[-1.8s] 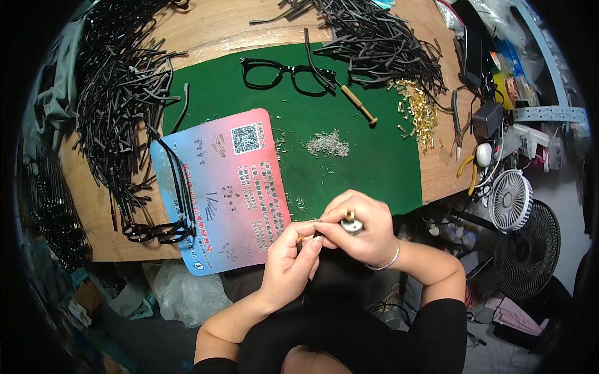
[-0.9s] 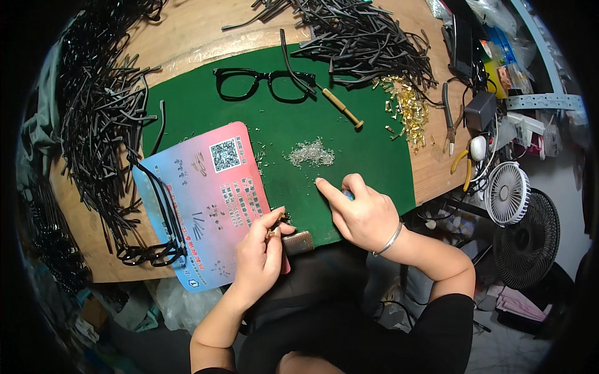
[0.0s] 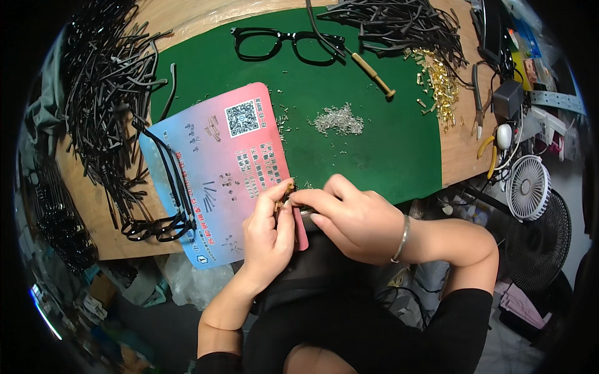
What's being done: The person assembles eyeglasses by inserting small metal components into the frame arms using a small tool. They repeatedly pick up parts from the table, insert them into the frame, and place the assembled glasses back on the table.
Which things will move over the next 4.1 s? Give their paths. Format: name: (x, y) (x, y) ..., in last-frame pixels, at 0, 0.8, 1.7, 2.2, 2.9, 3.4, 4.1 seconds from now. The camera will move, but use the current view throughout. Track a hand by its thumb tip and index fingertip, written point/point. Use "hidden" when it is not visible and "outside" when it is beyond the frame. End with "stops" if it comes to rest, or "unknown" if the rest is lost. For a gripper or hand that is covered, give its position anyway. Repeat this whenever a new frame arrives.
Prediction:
green-handled tool with brass tip: (304, 207) (336, 220) (300, 201) (338, 173) (351, 8) (312, 228) (301, 200)
black eyeglass front frame: (287, 45) (287, 45) (287, 45) (287, 45) (336, 24) (291, 228) (282, 234)
black temple arm: (284, 198) (287, 197) (283, 195) (262, 181) (251, 209) (178, 201) (244, 239)
black temple arm: hidden hidden hidden (265, 241) (260, 247) (256, 250) (283, 238)
left hand: (284, 203)/(286, 181) (282, 204)/(284, 174) (282, 201)/(285, 174) (266, 188)/(283, 180) (275, 193)/(277, 189) (244, 190)/(240, 179) (260, 194)/(259, 188)
right hand: (318, 220)/(302, 199) (310, 199)/(294, 196) (308, 214)/(300, 193) (337, 184)/(334, 164) (342, 18)/(348, 7) (315, 232)/(320, 223) (309, 210)/(300, 182)

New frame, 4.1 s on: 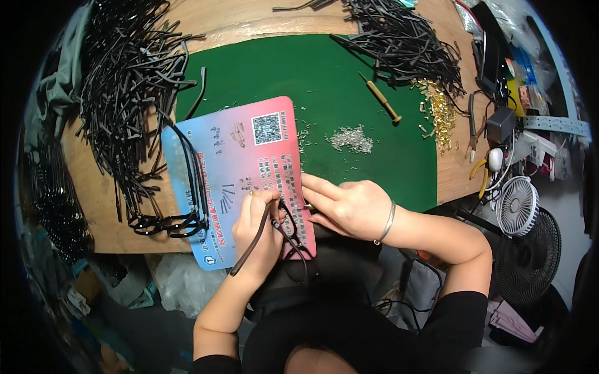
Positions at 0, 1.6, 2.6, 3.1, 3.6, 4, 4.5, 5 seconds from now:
green-handled tool with brass tip: (312, 209) hidden hidden (349, 181) (343, 186) (350, 200) (341, 216) (332, 233)
black eyeglass front frame: (293, 238) (281, 246) (293, 242) (280, 196) (274, 189) stops
black temple arm: (255, 241) (238, 158) (242, 188) (228, 158) (223, 149) (215, 142) (206, 129) (212, 136)
black temple arm: (292, 243) (282, 246) (297, 247) (255, 225) (279, 301) (278, 290) (253, 282) (273, 293)
left hand: (273, 201)/(274, 194) (285, 193)/(285, 191) (284, 197)/(285, 188) (256, 192)/(257, 160) (299, 253)/(298, 245) (295, 248)/(292, 242) (290, 244)/(287, 240) (288, 241)/(289, 239)
right hand: (318, 218)/(312, 192) (321, 219)/(300, 200) (321, 204)/(304, 187) (344, 201)/(329, 173) (340, 195)/(319, 171) (339, 213)/(319, 191) (335, 244)/(313, 229) (328, 246)/(308, 239)

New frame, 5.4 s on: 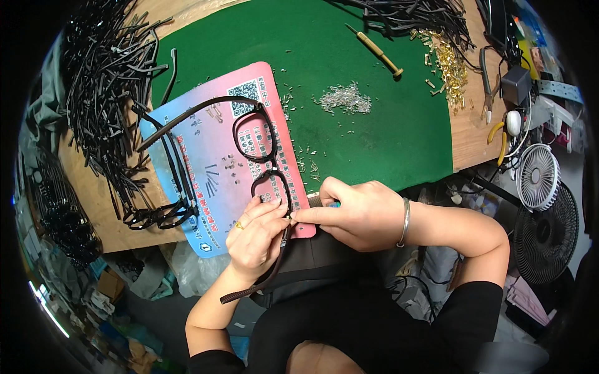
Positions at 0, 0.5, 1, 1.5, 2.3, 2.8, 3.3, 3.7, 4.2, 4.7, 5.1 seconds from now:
green-handled tool with brass tip: (332, 206) (333, 208) (321, 210) (328, 209) (329, 178) (328, 178) (427, 113) (438, 72) (362, 177) (360, 173) (356, 173)
black eyeglass front frame: (265, 163) (264, 164) (263, 164) (269, 166) (142, 220) (151, 216) (160, 213) stops
black temple arm: (190, 113) (188, 113) (193, 114) (208, 115) (178, 144) stops
black temple arm: (269, 276) (270, 278) (271, 276) (279, 273) (164, 152) hidden hidden hidden hidden hidden hidden
black temple arm: (173, 75) (173, 75) (173, 75) (173, 75) (173, 75) (155, 48) (259, 173) (241, 157) (335, 206) stops
left hand: (287, 220)/(285, 219) (286, 220)/(285, 219) (288, 219)/(286, 219) (290, 219)/(288, 221) (196, 204)/(184, 194) (172, 81)/(171, 77) (247, 182)/(257, 162) (242, 171)/(234, 149) (331, 218)/(334, 195) (329, 213)/(334, 198) (314, 212)/(319, 190)
right hand: (329, 224)/(303, 217) (329, 224)/(306, 217) (324, 214)/(303, 201) (326, 214)/(306, 199) (337, 193)/(323, 166) (333, 193)/(324, 168) (417, 120)/(418, 111) (426, 78)/(431, 74) (333, 186)/(334, 176) (328, 189)/(332, 190) (344, 187)/(347, 157)

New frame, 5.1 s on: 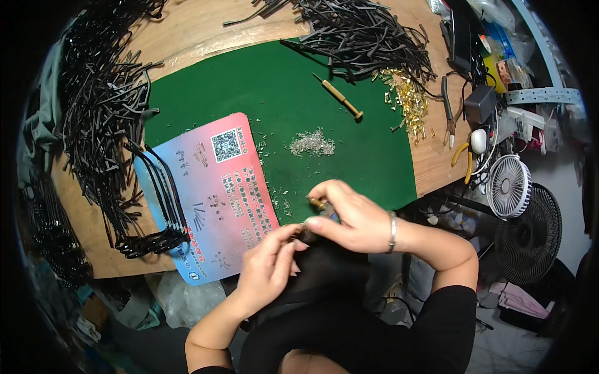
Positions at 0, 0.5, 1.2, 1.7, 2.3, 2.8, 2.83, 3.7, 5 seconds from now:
green-handled tool with brass tip: (323, 208) (339, 181) (337, 182) (286, 225) (289, 223) (335, 166) (338, 162) (393, 93) (323, 215)
black temple arm: (303, 235) (278, 215) (267, 217) (271, 216) (270, 215) (251, 196) (258, 191) (303, 249) hidden
black temple arm: (306, 52) (306, 52) (306, 52) (306, 52) (306, 52) (306, 52) (306, 52) (274, 196) (297, 247)
left hand: (288, 242)/(292, 223) (277, 220)/(278, 203) (268, 222)/(270, 207) (273, 221)/(271, 205) (270, 219)/(270, 201) (254, 198)/(253, 177) (264, 196)/(263, 174) (288, 206)/(283, 193) (299, 249)/(310, 232)
right hand: (313, 220)/(315, 193) (333, 194)/(317, 170) (334, 195)/(313, 172) (302, 233)/(282, 217) (286, 222)/(277, 218) (312, 223)/(301, 197) (313, 218)/(304, 192) (392, 99)/(399, 96) (303, 242)/(307, 227)

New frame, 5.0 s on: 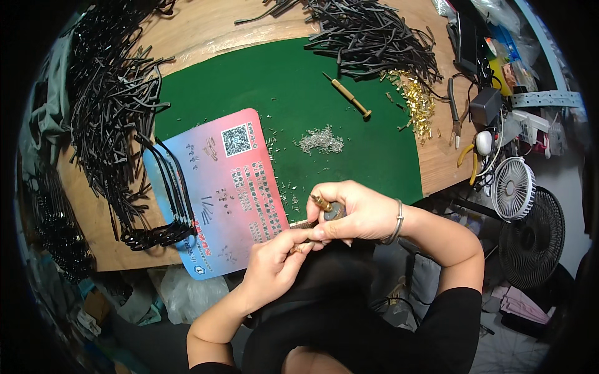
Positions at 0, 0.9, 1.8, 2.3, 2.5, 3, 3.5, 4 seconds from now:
green-handled tool with brass tip: (331, 210) (348, 187) (315, 208) (294, 220) (294, 217) (314, 228) (298, 181) outside
black temple arm: hidden hidden (265, 282) hidden hidden hidden (253, 279) (274, 234)
black temple arm: (304, 242) (288, 207) (270, 213) (275, 210) (276, 209) (275, 207) (245, 183) (244, 191)
left hand: (306, 244)/(317, 227) (279, 218)/(287, 194) (271, 218)/(277, 201) (274, 218)/(277, 196) (274, 219)/(277, 196) (273, 217)/(275, 193) (244, 191)/(244, 164) (253, 199)/(252, 178)
right hand: (311, 237)/(315, 223) (339, 197)/(327, 176) (334, 206)/(319, 186) (304, 227)/(291, 213) (289, 221)/(277, 206) (293, 217)/(281, 213) (299, 195)/(289, 170) outside

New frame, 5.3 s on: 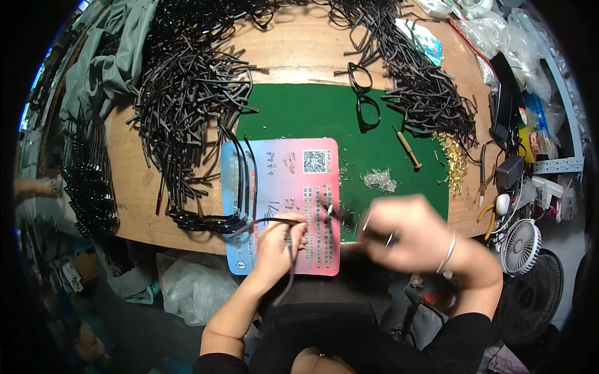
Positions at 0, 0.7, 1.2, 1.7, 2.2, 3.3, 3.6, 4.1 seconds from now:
green-handled tool with brass tip: (386, 238) (361, 245) (378, 224) (375, 225) (373, 224) (360, 226) (356, 226) (354, 225)
black temple arm: (291, 266) (300, 253) (308, 256) (310, 261) (316, 263) (306, 265) (311, 265) (313, 266)
black temple arm: (262, 222) (261, 227) (278, 244) (283, 252) (289, 249) (285, 203) (290, 204) (287, 211)
black eyeglass front frame: (348, 220) (322, 259) (318, 262) (321, 265) (325, 267) (317, 268) (321, 265) (324, 264)
left hand: (300, 223)/(302, 220) (304, 220)/(303, 216) (310, 224)/(311, 218) (314, 227)/(319, 221) (321, 227)/(324, 223) (321, 222)/(323, 218) stops
right hand: (362, 234)/(366, 227) (364, 252)/(356, 237) (374, 236)/(373, 216) (371, 233)/(359, 214) (370, 233)/(358, 214) (348, 240)/(332, 228) (352, 237)/(341, 223) (349, 233)/(339, 219)

